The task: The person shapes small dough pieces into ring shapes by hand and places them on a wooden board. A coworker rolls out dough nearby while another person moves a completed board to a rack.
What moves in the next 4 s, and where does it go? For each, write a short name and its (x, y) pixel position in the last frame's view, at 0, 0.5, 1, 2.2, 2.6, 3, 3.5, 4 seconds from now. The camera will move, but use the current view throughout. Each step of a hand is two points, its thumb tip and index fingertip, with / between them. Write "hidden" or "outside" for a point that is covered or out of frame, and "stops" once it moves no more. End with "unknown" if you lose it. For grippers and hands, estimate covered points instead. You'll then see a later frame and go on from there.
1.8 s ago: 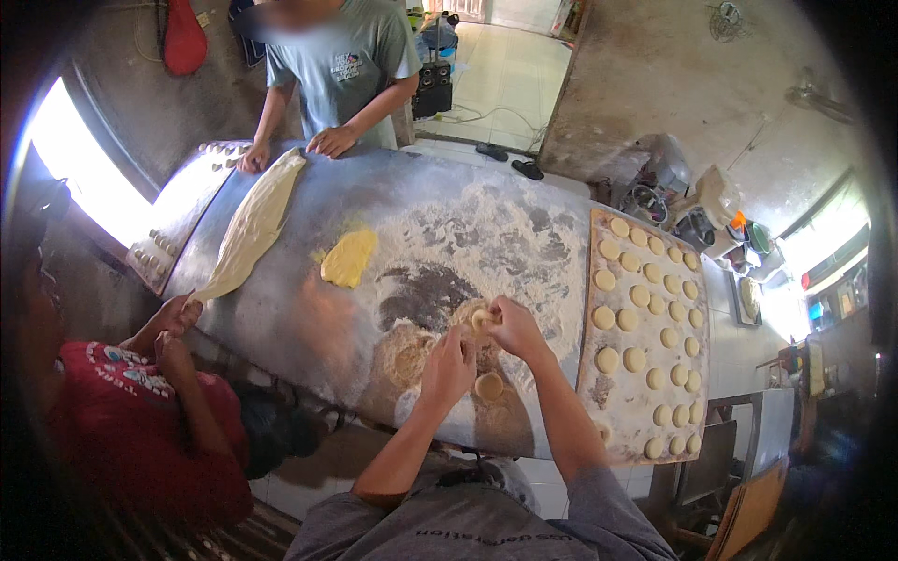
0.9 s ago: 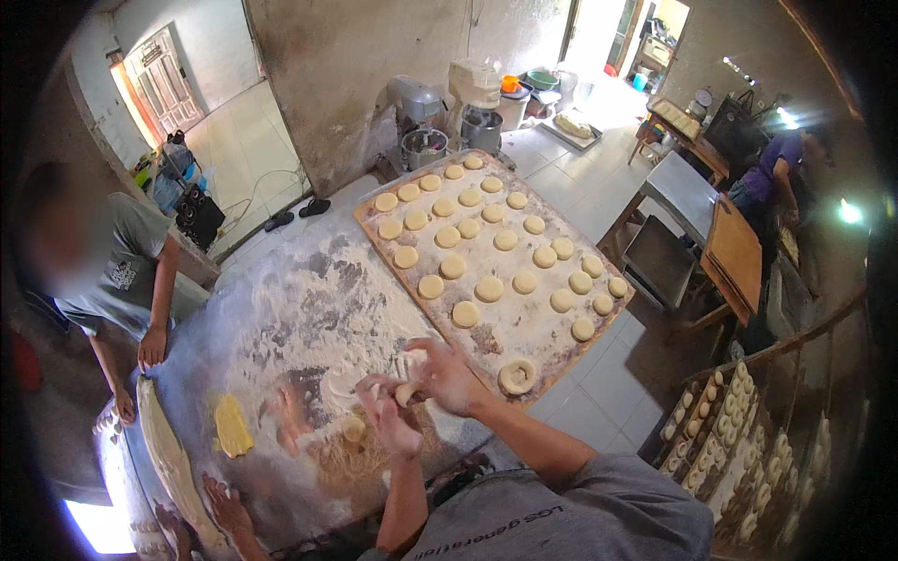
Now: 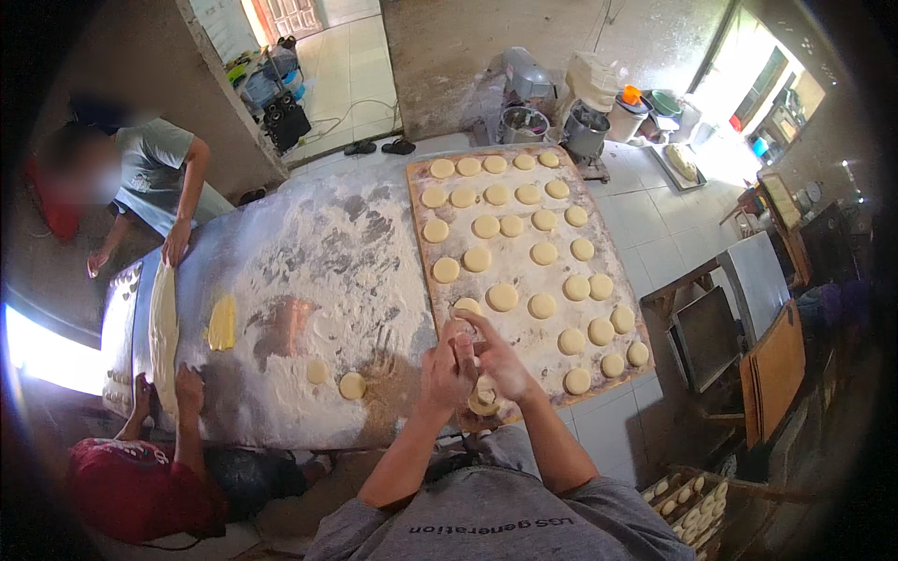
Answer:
dough piece: (474, 358) (480, 335) (474, 345) (466, 351) stops
dough piece: (502, 296) (502, 296) (502, 296) (339, 323) (339, 338) (372, 362) (447, 342) (477, 310)
left hand: (466, 335)/(468, 332) (471, 310)/(448, 296) (472, 351)/(440, 311) (346, 336)/(342, 328) (344, 344)/(332, 320) (350, 340)/(364, 332) (427, 322)/(431, 316) (475, 297)/(470, 289)
right hand: (506, 338)/(478, 323) (488, 315)/(501, 295) (480, 350)/(499, 304) (352, 331)/(356, 309) (351, 343)/(349, 308) (381, 324)/(373, 305) (489, 300)/(455, 287) (499, 292)/(479, 273)

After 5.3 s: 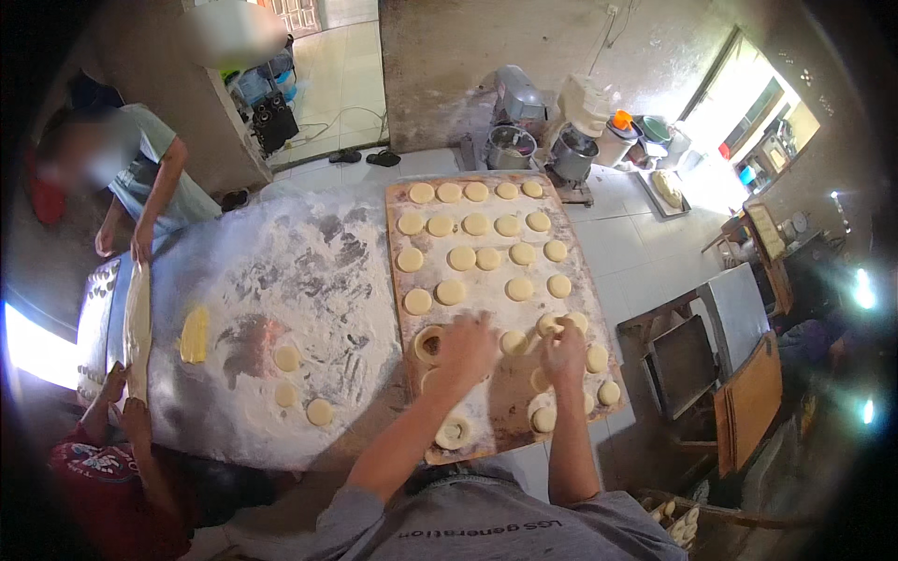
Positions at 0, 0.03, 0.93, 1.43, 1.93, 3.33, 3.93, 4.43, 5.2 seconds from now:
dough piece: (512, 341) (512, 341) (317, 365) stops
dough piece: (549, 324) (552, 326) (318, 332) (305, 356) (315, 396) (522, 437) (504, 401) (504, 423) (501, 421)
dough piece: (544, 419) (544, 419) (544, 419) (544, 419) (544, 419) (544, 419) (544, 419) (544, 419) (354, 384)
dough piece: (582, 401) (582, 401) (582, 401) (582, 401) (582, 401) (582, 401) (582, 401) (582, 401) (362, 355)
left hand: (493, 341)/(484, 313) (503, 345)/(494, 320) (314, 366)/(302, 352) (321, 363)/(320, 355) (328, 394)/(314, 366) (505, 404)/(504, 398) (490, 395)/(466, 357) (513, 397)/(494, 359) (369, 393)/(366, 374)
right hand: (546, 333)/(556, 320) (553, 332)/(563, 321) (334, 328)/(324, 305) (326, 363)/(331, 331) (345, 383)/(341, 354) (534, 403)/(516, 382) (508, 397)/(530, 361) (537, 409)/(553, 386) (372, 350)/(372, 338)

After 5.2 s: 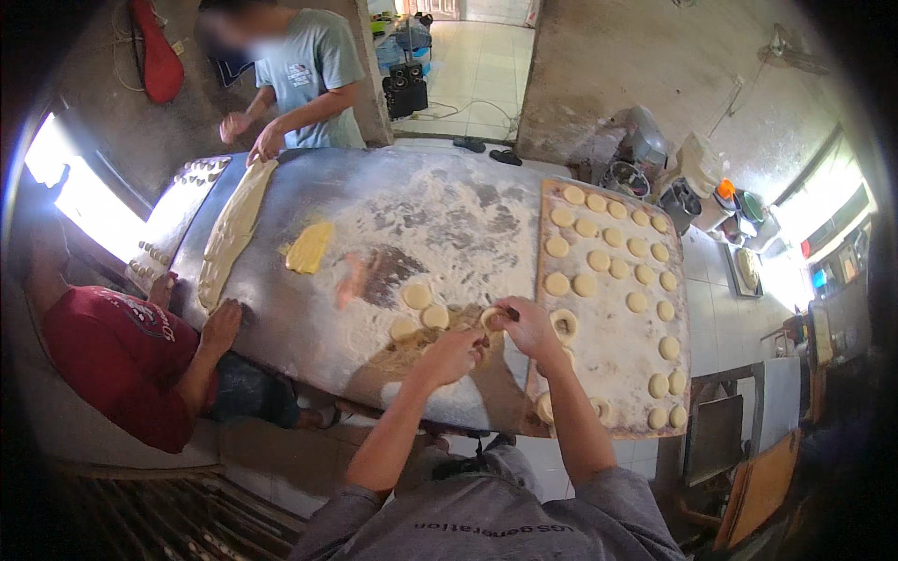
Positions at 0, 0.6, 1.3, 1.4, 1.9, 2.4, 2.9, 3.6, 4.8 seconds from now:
dough piece: (492, 318) (471, 304) (494, 336) (526, 357) (599, 380) (626, 377) (587, 371) stops
left hand: (480, 357)/(482, 340) (466, 313)/(463, 310) (464, 318)/(476, 308) (507, 331)/(511, 321) (587, 352)/(590, 344) (623, 354)/(616, 342) (579, 371)/(572, 325) (581, 410)/(597, 357) (475, 330)/(467, 322)
right hand: (499, 318)/(499, 308) (470, 312)/(484, 292) (521, 332)/(523, 305) (543, 332)/(534, 306) (618, 357)/(609, 333) (641, 355)/(640, 333) (585, 372)/(617, 336) (585, 413)/(620, 368) (468, 321)/(486, 293)

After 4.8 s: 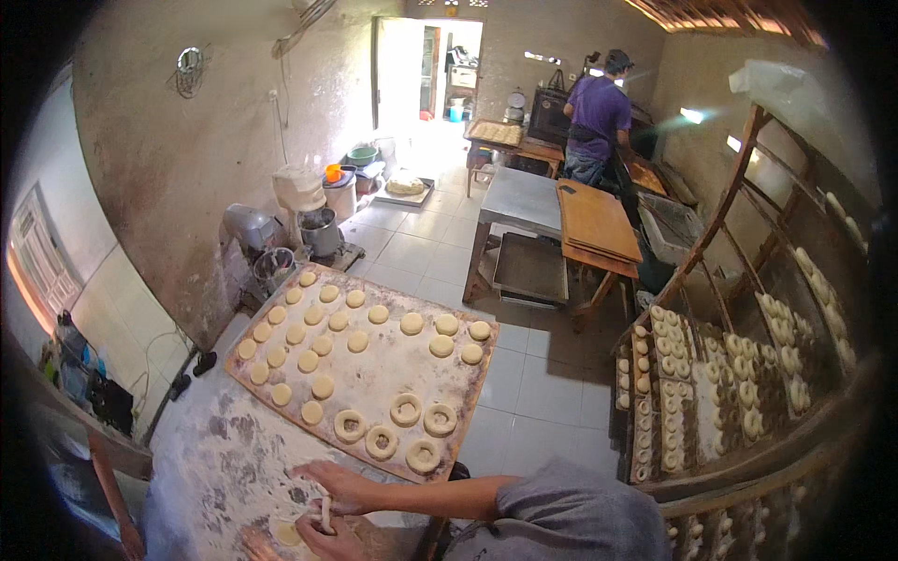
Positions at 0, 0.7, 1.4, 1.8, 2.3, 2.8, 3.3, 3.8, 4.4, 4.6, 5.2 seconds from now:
dough piece: (326, 513) (327, 485) (393, 378) (360, 386) (369, 398) stops
dough piece: (441, 345) (441, 345) (441, 345) (441, 345) (441, 345) (390, 425) (335, 506) stops
dough piece: (446, 324) (446, 324) (446, 324) (446, 324) (446, 324) (365, 413) (285, 495) (289, 515) (329, 514) (343, 495) (425, 386)
left hand: (326, 504)/(319, 504) (325, 482)/(320, 474) (364, 382)/(365, 384) (339, 379)/(320, 391) (366, 403)/(330, 394) (443, 354)/(430, 345) (338, 501)/(322, 495) (300, 517)/(295, 513) (322, 524)/(307, 517) (318, 504)/(315, 495) (398, 394)/(399, 394)
right hand: (319, 503)/(297, 479) (326, 465)/(310, 459) (384, 350)/(361, 362) (346, 370)/(345, 352) (395, 382)/(379, 358) (433, 330)/(434, 321) (285, 486)/(273, 479) (300, 510)/(279, 494) (330, 490)/(313, 484) (332, 490)/(301, 479) (411, 381)/(393, 374)

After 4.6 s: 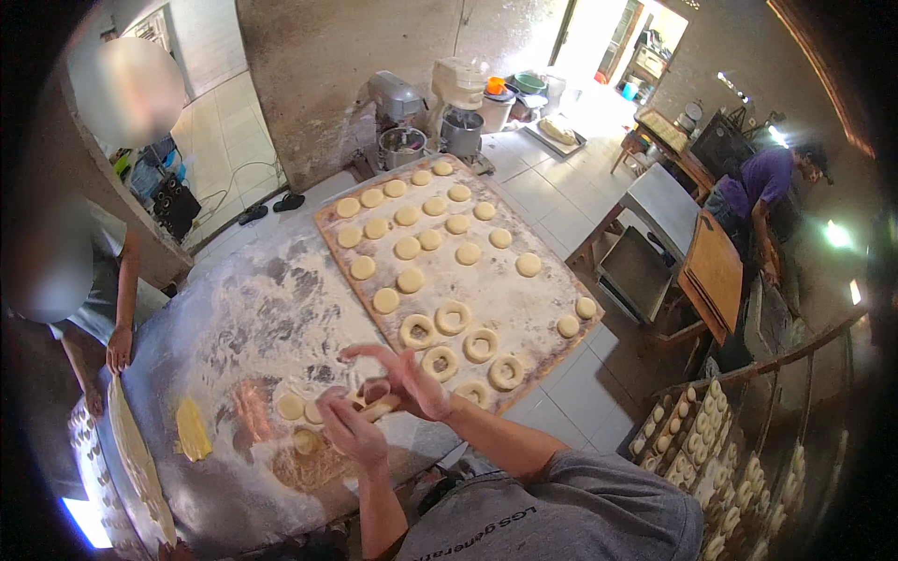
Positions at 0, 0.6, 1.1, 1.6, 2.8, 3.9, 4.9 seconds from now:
dough piece: (379, 407) (524, 340) (564, 333) (547, 343) stops
dough piece: (585, 307) (585, 307) (585, 307) (585, 307) (403, 339) (325, 385) (523, 338)
dough piece: (568, 325) (568, 325) (568, 325) hidden (349, 380) (311, 368) (311, 368)
left hand: (345, 400)/(346, 389) (490, 333)/(489, 333) (538, 317)/(528, 315) (526, 332)/(495, 306) (359, 375)/(344, 363) (328, 390)/(314, 379) (499, 322)/(499, 327)
right hand: (370, 395)/(343, 367) (510, 327)/(494, 310) (575, 307)/(534, 297) (543, 333)/(550, 293) (412, 335)/(404, 326) (338, 387)/(321, 356) (535, 308)/(515, 304)

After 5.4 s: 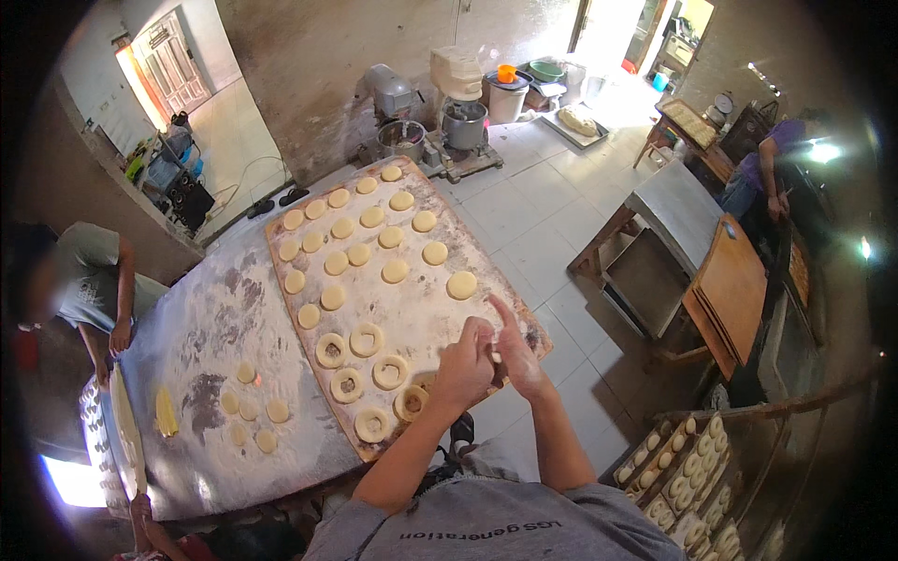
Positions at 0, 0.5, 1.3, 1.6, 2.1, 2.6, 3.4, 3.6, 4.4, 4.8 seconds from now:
dough piece: (278, 410) (278, 410) (281, 411) (272, 417) (249, 416) (282, 420) (506, 368) (539, 348) (523, 343) (525, 335)
left hand: (486, 330)/(484, 327) (490, 354)/(468, 311) (306, 416)/(295, 404) (277, 431)/(276, 426) (256, 421)/(244, 407) (259, 410)/(270, 397) (496, 343)/(492, 335) (535, 307)/(525, 304) (518, 333)/(498, 290) (407, 272)/(392, 254)
right hand: (509, 325)/(499, 305) (498, 351)/(528, 309) (315, 390)/(312, 381) (285, 411)/(284, 400) (251, 395)/(246, 369) (268, 397)/(260, 376) (521, 333)/(505, 313) (552, 309)/(549, 293) (527, 335)/(549, 299) (446, 281)/(458, 274)

